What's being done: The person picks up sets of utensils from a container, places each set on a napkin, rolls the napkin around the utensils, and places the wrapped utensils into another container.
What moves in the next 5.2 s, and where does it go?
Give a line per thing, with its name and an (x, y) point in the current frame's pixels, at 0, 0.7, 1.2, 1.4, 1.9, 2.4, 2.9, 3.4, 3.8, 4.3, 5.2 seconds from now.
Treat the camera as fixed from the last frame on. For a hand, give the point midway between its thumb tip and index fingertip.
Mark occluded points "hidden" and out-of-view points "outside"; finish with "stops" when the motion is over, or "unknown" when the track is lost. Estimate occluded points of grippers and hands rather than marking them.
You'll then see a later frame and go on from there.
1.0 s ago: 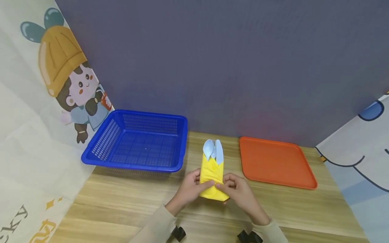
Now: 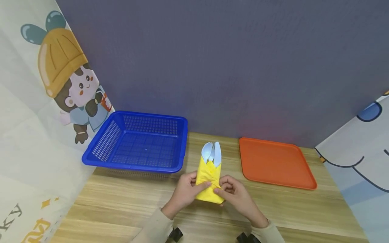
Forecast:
yellow napkin bundle with light blue utensils: (210, 173) (206, 170) (204, 164) (205, 162) (207, 164) (208, 163) (207, 164) (185, 140) (167, 140) (170, 147) (172, 149)
left hand: (212, 182) (210, 180) (210, 173) (210, 171) (211, 173) (211, 175) (210, 176) (187, 153) (169, 150) (170, 157) (171, 159)
right hand: (218, 191) (219, 189) (216, 179) (215, 178) (216, 184) (217, 184) (216, 184) (220, 180) (220, 182) (224, 179) (221, 183)

